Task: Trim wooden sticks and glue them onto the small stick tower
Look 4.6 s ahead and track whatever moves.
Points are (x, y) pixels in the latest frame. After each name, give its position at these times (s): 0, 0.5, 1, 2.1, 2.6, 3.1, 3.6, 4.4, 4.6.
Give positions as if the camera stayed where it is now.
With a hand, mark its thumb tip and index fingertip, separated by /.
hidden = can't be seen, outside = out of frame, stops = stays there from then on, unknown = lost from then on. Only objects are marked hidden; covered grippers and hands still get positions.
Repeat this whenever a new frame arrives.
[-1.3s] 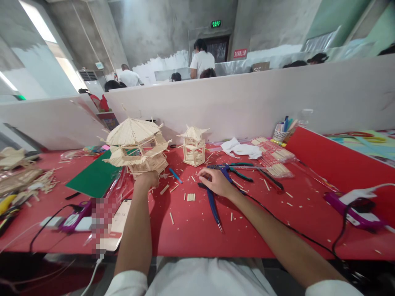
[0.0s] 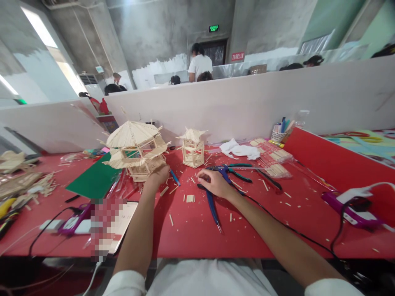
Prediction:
short wooden stick: hidden (177, 171) (191, 170) (201, 168) stops
thin wooden stick: hidden hidden (201, 171) (203, 169) (205, 167) stops
left hand: (167, 172)/(168, 173) (179, 166)/(177, 166) (193, 169)/(191, 170) (202, 170)/(203, 168) (201, 175)/(205, 166) (202, 176)/(206, 168) (205, 171)/(202, 168) (203, 168)/(205, 167) (202, 170)/(202, 172)
right hand: (199, 179)/(197, 180) (199, 179)/(198, 180) (200, 174)/(201, 172) (201, 173)/(206, 170) (203, 171)/(206, 168) (203, 173)/(203, 167) (205, 167)/(205, 165) (203, 170)/(207, 166) (202, 174)/(205, 168)

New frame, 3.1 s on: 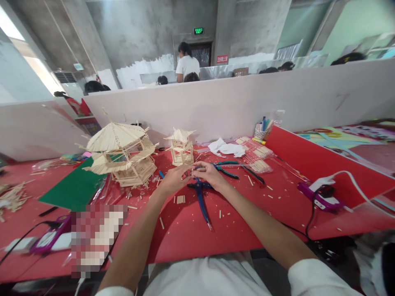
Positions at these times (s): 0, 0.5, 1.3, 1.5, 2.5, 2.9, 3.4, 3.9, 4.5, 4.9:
left hand: (191, 177)/(195, 168) (193, 171)/(192, 168) (192, 169)/(193, 167) (191, 171)/(192, 172) (184, 172)/(187, 173) (170, 166)/(169, 163) (191, 172)/(192, 173) (188, 175)/(187, 176) (189, 172)/(194, 171) (190, 172)/(192, 173)
right hand: (192, 173)/(192, 168) (194, 167)/(194, 166) (192, 171)/(196, 166) (191, 174)/(194, 169) (197, 166)/(197, 162) (194, 169)/(194, 167) (190, 175)/(193, 168) stops

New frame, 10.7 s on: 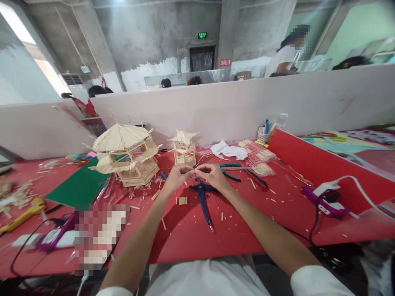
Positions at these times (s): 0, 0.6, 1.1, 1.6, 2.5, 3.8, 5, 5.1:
blue-handled cutters: (202, 197) (202, 197) (202, 197) (203, 196) (192, 177) (189, 178) hidden hidden
short wooden stick: (193, 169) (193, 169) (190, 168) (177, 165) (180, 161) stops
left hand: (197, 172)/(195, 172) (196, 172)/(196, 172) (192, 171)/(191, 171) (181, 167)/(180, 167) (182, 161)/(181, 162) stops
right hand: (196, 171)/(195, 172) (194, 171)/(195, 172) (196, 170)/(198, 169) (197, 206)/(208, 189) (191, 178)/(188, 174) (189, 180)/(187, 178) unknown

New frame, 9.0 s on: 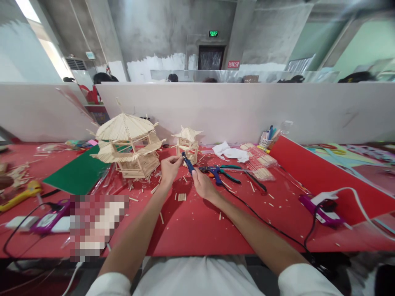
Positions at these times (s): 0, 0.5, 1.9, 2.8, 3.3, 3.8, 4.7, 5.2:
blue-handled cutters: (191, 168) (192, 165) (201, 194) stops
short wooden stick: (182, 157) (182, 156) (194, 165) (196, 169) (196, 169) hidden hidden hidden
left hand: (184, 158)/(184, 158) (184, 157)/(183, 157) (197, 167)/(196, 167) (197, 177)/(200, 171) stops
right hand: (194, 171)/(189, 170) (195, 169)/(192, 171) (196, 169)/(196, 167) (198, 172)/(202, 166) (199, 172)/(200, 165) (197, 172)/(200, 166) (193, 174)/(195, 175) (193, 175)/(194, 176)

